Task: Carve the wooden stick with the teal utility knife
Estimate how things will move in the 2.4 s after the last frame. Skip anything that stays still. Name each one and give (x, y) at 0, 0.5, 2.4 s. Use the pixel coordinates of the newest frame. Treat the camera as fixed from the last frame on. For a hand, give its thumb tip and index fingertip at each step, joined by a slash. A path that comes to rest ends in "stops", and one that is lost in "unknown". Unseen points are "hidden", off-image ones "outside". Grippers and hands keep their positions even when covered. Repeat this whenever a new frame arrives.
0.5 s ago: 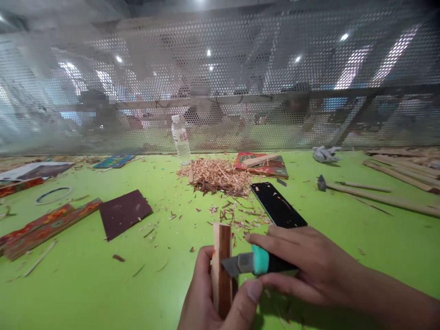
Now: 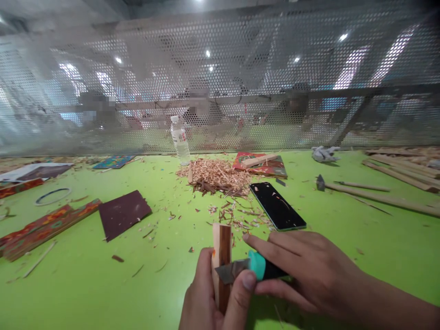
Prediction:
teal and black utility knife: (256, 266) (254, 242) (257, 267)
right hand: (261, 288)/(246, 244) (255, 257)/(247, 227) (261, 288)/(244, 256)

